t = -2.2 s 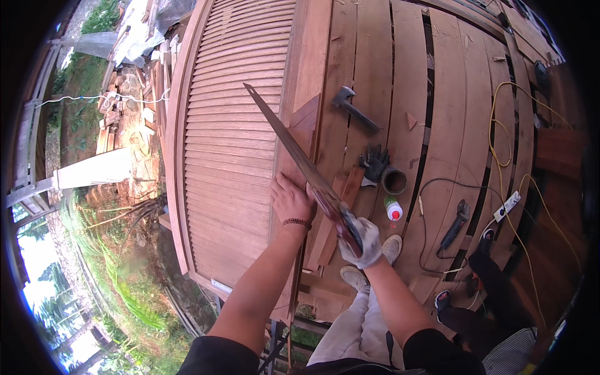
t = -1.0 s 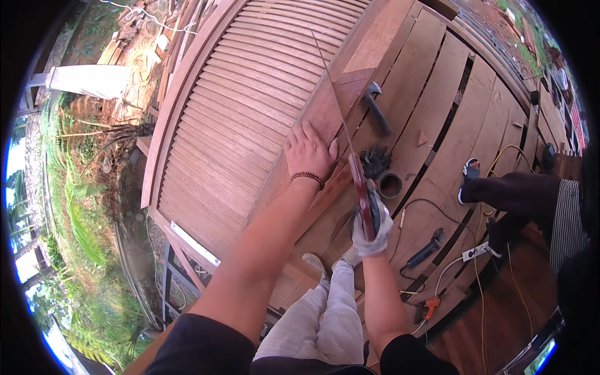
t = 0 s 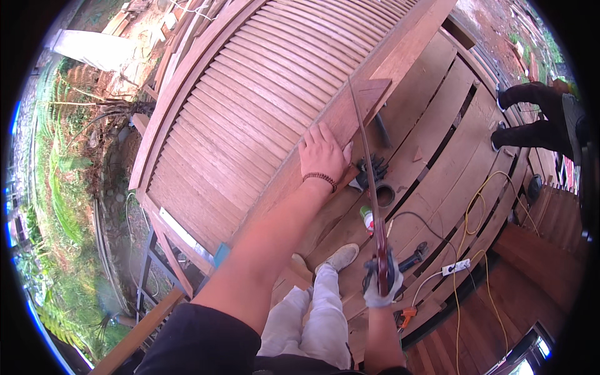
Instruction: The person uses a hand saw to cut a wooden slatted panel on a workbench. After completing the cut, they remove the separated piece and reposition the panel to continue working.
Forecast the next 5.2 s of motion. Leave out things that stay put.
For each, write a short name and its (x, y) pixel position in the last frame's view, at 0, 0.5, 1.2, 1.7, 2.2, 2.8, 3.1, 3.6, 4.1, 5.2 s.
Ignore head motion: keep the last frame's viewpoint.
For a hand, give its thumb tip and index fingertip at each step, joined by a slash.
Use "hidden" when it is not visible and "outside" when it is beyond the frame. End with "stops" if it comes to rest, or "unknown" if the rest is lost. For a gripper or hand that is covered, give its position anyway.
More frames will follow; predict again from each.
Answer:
hand saw with dark red handle: (372, 192) (368, 120) (424, 233) hidden hidden (368, 284) (366, 295) (370, 289) (374, 287) (340, 237)
short wooden plank with mitred ends: (330, 133) (330, 133) (330, 133) (290, 179) (260, 177) (229, 222) (241, 199) (246, 157) (255, 131) (254, 143)
left hand: (348, 144)/(320, 123) (348, 141)/(321, 120) (344, 138)/(314, 119) (299, 199)/(276, 179) (278, 201)/(255, 187) (219, 191)/(223, 191) (230, 172)/(229, 180) (230, 141)/(223, 139) (241, 124)/(234, 118) (293, 131)/(288, 134)
right hand: (374, 246)/(384, 228) (373, 197)/(384, 179) (407, 292)/(420, 279) (372, 293)/(377, 284) (358, 269)/(363, 258) (371, 310)/(378, 303) (363, 323)/(372, 317) (363, 326)/(375, 317) (358, 343)/(374, 328) (346, 304)/(361, 286)

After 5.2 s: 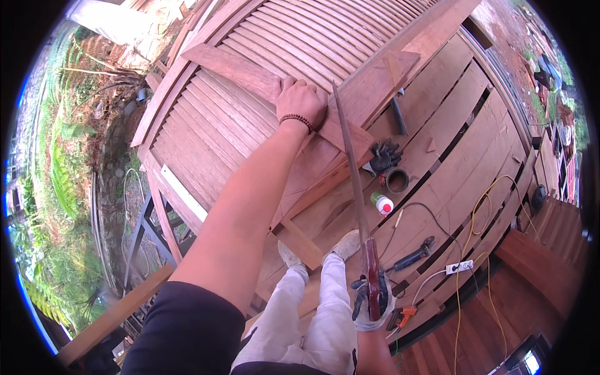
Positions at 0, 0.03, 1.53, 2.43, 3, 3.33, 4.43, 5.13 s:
hand saw with dark red handle: (360, 206) (362, 203) (356, 157) (353, 154) (350, 172) (354, 143) (356, 219) (352, 154)
right hand: (362, 283)/(378, 264) (364, 286)/(378, 266) (360, 238)/(371, 222) (355, 235)/(370, 217) (364, 253)/(373, 236) (353, 222)/(367, 206) (364, 289)/(366, 275) (350, 231)/(368, 212)

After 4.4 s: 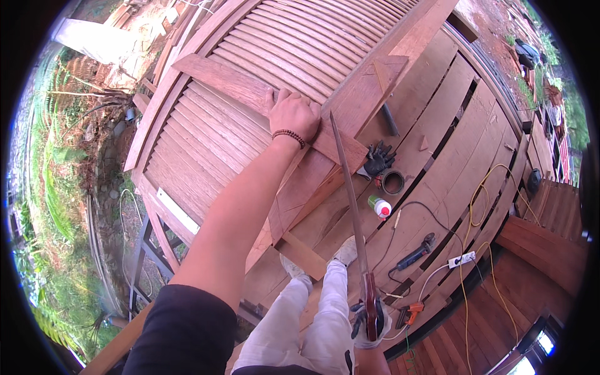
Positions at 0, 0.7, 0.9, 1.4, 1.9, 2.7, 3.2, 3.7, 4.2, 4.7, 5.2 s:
hand saw with dark red handle: (358, 230) (349, 167) (358, 216) (353, 182) (346, 144) (348, 162) (349, 145) (351, 165) (358, 210) (362, 225) (358, 194)
right hand: (372, 298)/(373, 283) (354, 244)/(369, 223) (372, 294)/(370, 280) (361, 260)/(373, 241) (353, 230)/(366, 208) (355, 238)/(367, 224) (356, 222)/(367, 205) (363, 244)/(367, 230) (378, 275)/(373, 258) (378, 289)/(373, 276) (376, 271)/(378, 256)

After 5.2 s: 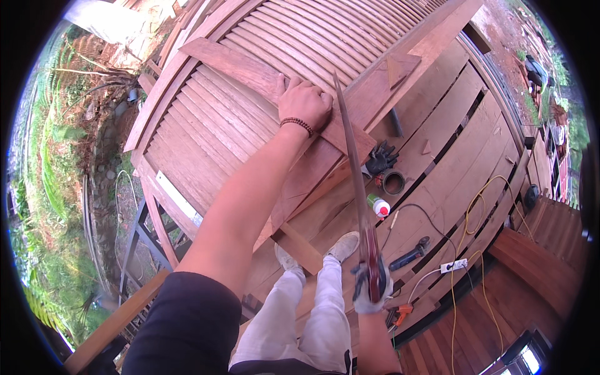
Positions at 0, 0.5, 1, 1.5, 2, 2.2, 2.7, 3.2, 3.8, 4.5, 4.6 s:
hand saw with dark red handle: (360, 192) (353, 138) (355, 158) (359, 205) (365, 209) (352, 133) (356, 186) (362, 211) (353, 140) (353, 148) (350, 149)
left hand: (324, 92)/(318, 96) (326, 93)/(319, 96) (322, 89)/(315, 93) (316, 88)/(310, 92) (318, 89)/(312, 96) (322, 89)/(316, 96) (313, 90)/(306, 96) (315, 89)/(309, 94) stops
right hand: (373, 270)/(375, 255) (357, 211)/(370, 191) (362, 233)/(369, 218) (369, 270)/(370, 258) (380, 271)/(374, 258) (362, 215)/(371, 200) (373, 257)/(370, 244) (369, 273)/(375, 258) (364, 226)/(375, 208) (364, 225)/(373, 207) (360, 230)/(370, 212)

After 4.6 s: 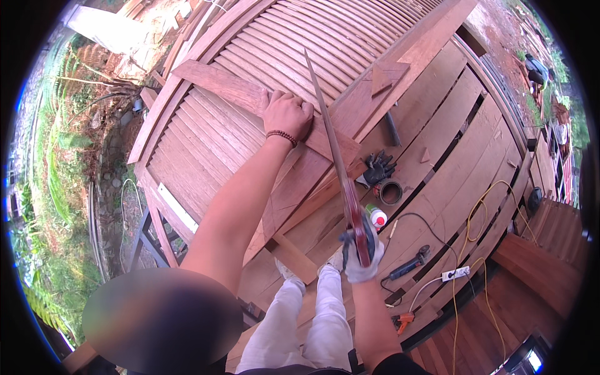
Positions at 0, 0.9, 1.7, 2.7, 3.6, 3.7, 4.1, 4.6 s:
hand saw with dark red handle: (337, 161) (353, 225) (403, 296) (275, 119) stops
short wooden plank with mitred ends: (266, 104) (266, 104) (203, 126) (156, 241) (171, 217) (174, 217) (176, 217) (168, 213)
left hand: (306, 103)/(300, 108) (300, 102)/(294, 108) (264, 144)/(218, 142) (206, 264)/(186, 264) (217, 228)/(194, 231) stops
right hand: (349, 241)/(358, 224) (374, 291)/(368, 285) (389, 313)/(403, 300) (301, 188)/(305, 155) (295, 184)/(299, 155) (296, 184)/(299, 154) unknown

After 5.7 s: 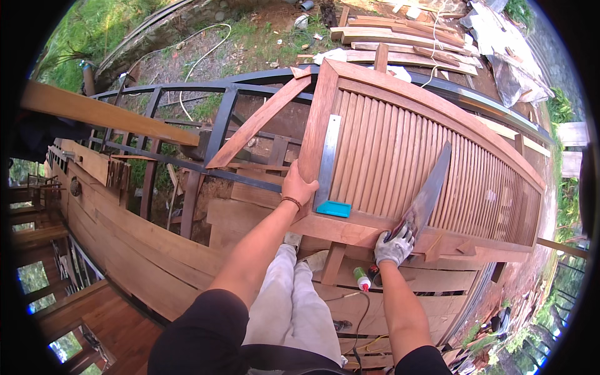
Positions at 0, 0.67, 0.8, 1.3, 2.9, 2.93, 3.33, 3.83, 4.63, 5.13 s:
short wooden plank with mitred ends: (315, 133) (314, 143) (314, 143) (315, 137) (317, 148) (316, 149) (314, 148) (300, 150) (268, 139) (279, 161)
steel try square with teal handle: (328, 169) (328, 169) (328, 169) (328, 169) (332, 176) (333, 179) (375, 169) stops
left hand: (316, 182)/(296, 159) (309, 184)/(298, 170) (309, 183)/(298, 170) (309, 182)/(297, 169) (289, 234)/(288, 234) (288, 235)/(288, 235) (287, 235)/(287, 234) (262, 231)/(269, 236) (264, 176)/(273, 166) (270, 198)/(282, 186)

